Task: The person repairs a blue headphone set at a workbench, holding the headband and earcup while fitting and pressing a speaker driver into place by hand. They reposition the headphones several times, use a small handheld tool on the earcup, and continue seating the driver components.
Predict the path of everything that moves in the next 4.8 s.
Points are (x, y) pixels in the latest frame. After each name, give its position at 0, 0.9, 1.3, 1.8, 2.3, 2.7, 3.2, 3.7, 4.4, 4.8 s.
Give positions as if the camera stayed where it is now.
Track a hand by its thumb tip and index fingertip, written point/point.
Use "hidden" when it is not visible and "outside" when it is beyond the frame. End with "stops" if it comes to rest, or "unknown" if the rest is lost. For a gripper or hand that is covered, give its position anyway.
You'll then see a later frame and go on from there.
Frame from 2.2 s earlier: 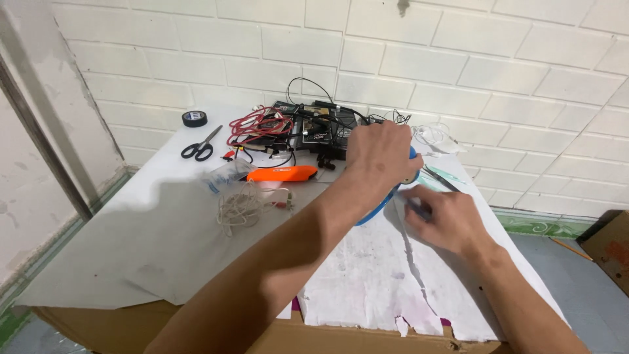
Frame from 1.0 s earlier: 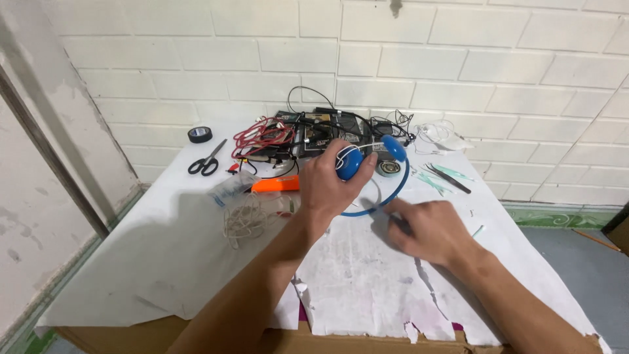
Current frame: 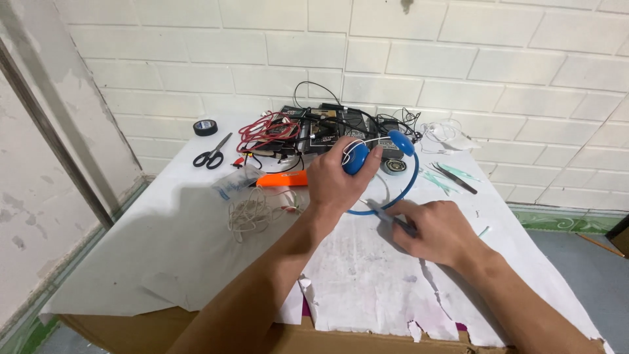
blue headphones: (381, 172) (383, 172) (376, 170) (403, 137) (415, 118) (419, 130) (415, 123) (414, 132) (416, 142) (407, 145)
light blue handheld tool: (391, 218) (393, 219) (410, 212) (421, 195) (421, 179) (406, 182) (423, 181) (426, 184) (411, 192) (410, 198)
left hand: (380, 151)/(359, 144) (372, 161)/(361, 147) (355, 175)/(351, 156) (371, 156)/(360, 136) (379, 157)/(370, 132) (393, 173)/(376, 140) (393, 169)/(371, 138) (392, 166)/(370, 134) (396, 155)/(373, 125) (391, 153)/(368, 122)
right hand: (389, 227)/(388, 222) (394, 226)/(389, 217) (402, 219)/(399, 206) (411, 201)/(412, 184) (416, 190)/(418, 174) (410, 194)/(408, 176) (415, 189)/(415, 172) (419, 191)/(416, 174) (415, 200)/(406, 183) (412, 205)/(400, 188)

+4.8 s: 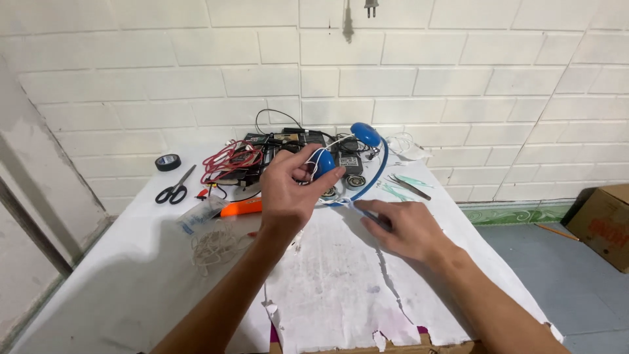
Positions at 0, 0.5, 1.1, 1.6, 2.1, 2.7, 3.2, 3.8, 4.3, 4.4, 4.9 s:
blue headphones: (353, 165) (335, 174) (353, 195) (351, 194) (346, 192) (342, 191) (347, 189) (345, 186) (342, 188) (343, 188) (336, 187)
light blue handheld tool: (366, 212) (364, 222) (357, 235) (357, 233) (358, 233) (360, 232) (374, 223) (387, 196) (385, 215) (383, 203) (370, 220)
left hand: (338, 174)/(316, 147) (331, 169)/(313, 151) (340, 182)/(332, 151) (333, 202)/(332, 154) (334, 189)/(347, 170) (328, 191)/(312, 156) (318, 184)/(328, 180) (331, 174)/(336, 170) (332, 169)/(334, 166) (332, 169)/(335, 166) (321, 167)/(327, 164)
right hand: (368, 219)/(356, 204) (357, 229)/(349, 220) (360, 241)/(349, 229) (362, 240)/(352, 228) (362, 241)/(353, 230) (363, 240)/(355, 230) (367, 231)/(361, 219) (386, 205)/(382, 188) (370, 221)/(367, 206) (378, 211)/(374, 198) (368, 233)/(359, 220)

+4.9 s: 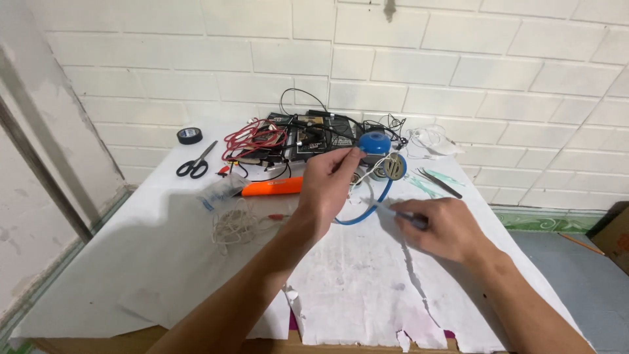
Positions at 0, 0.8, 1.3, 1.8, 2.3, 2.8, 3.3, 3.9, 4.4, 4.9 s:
blue headphones: (370, 177) (373, 178) (379, 176) (383, 178) (382, 178) (369, 173) (380, 173) (395, 173) (375, 175) (378, 181)
light blue handheld tool: (400, 214) (409, 196) (410, 212) (415, 201) (412, 206) (363, 227) (398, 220) (424, 171) (437, 181) (421, 207)
left hand: (357, 154)/(361, 151) (368, 161)/(369, 159) (373, 155)/(375, 153) (378, 156)/(378, 152) (378, 155)/(377, 149) (338, 163)/(355, 154) (354, 168)/(367, 161) (380, 176)/(388, 171) (366, 156)/(375, 159) (393, 150)/(399, 157)
right hand: (397, 228)/(388, 214) (414, 198)/(410, 190) (404, 214)/(398, 204) (406, 215)/(401, 199) (403, 215)/(401, 205) (375, 231)/(367, 230) (427, 219)/(415, 216) (431, 181)/(426, 164) (445, 183)/(440, 170) (409, 208)/(402, 195)

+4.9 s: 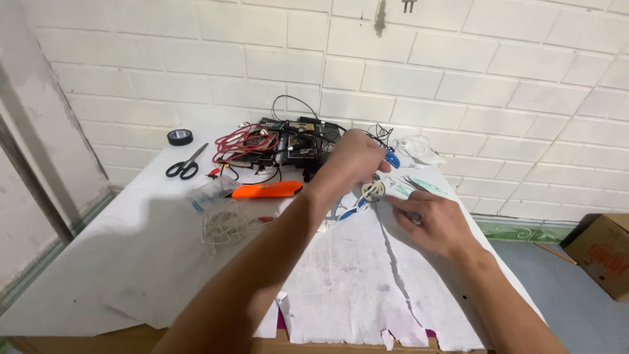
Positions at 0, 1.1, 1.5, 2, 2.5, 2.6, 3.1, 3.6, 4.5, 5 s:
blue headphones: (367, 185) (373, 178) (372, 162) (388, 160) (456, 167) (469, 189) (463, 251) (456, 268) (411, 267) (429, 262)
light blue handheld tool: (407, 211) (436, 194) (435, 193) (406, 214) (405, 219) stops
thin swab stick: (451, 246) (451, 246) (451, 246) (451, 246) (451, 246) (451, 246) (451, 246) (451, 246) (437, 204) (429, 181)
left hand: (382, 156)/(387, 163) (379, 150)/(383, 145) (385, 117)/(386, 103) (419, 142)/(430, 110) (473, 193)/(471, 129) (416, 226)/(403, 192) (417, 289)/(409, 244) (404, 304)/(401, 242) (376, 276)/(379, 239) (400, 307)/(382, 265)
right hand: (396, 212)/(389, 199) (433, 188)/(428, 192) (434, 188)/(446, 177) (412, 199)/(415, 196) (490, 199)/(468, 213) (502, 224)/(479, 231) (490, 300)/(463, 307) (475, 314)/(448, 304) (445, 250)/(444, 248) (438, 177)/(419, 169)

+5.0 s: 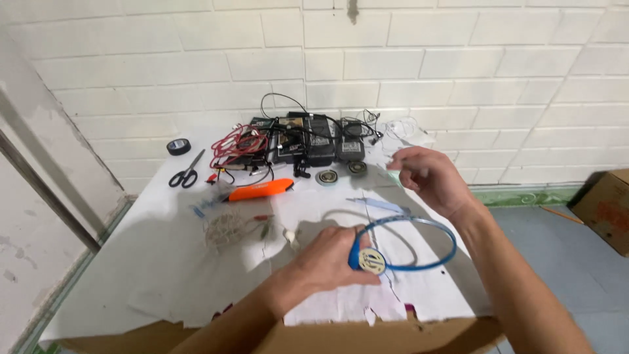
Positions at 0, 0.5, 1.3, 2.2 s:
blue headphones: (401, 245) (376, 214) stops
thin swab stick: (405, 167) (373, 181) (361, 216) (360, 221)
left hand: (376, 286)/(360, 251) (360, 246)/(341, 220) (355, 249)/(339, 223) (358, 251)/(340, 222)
right hand: (410, 163)/(394, 157) (370, 190)/(370, 185) (363, 215)/(360, 215) (367, 221)/(361, 221)

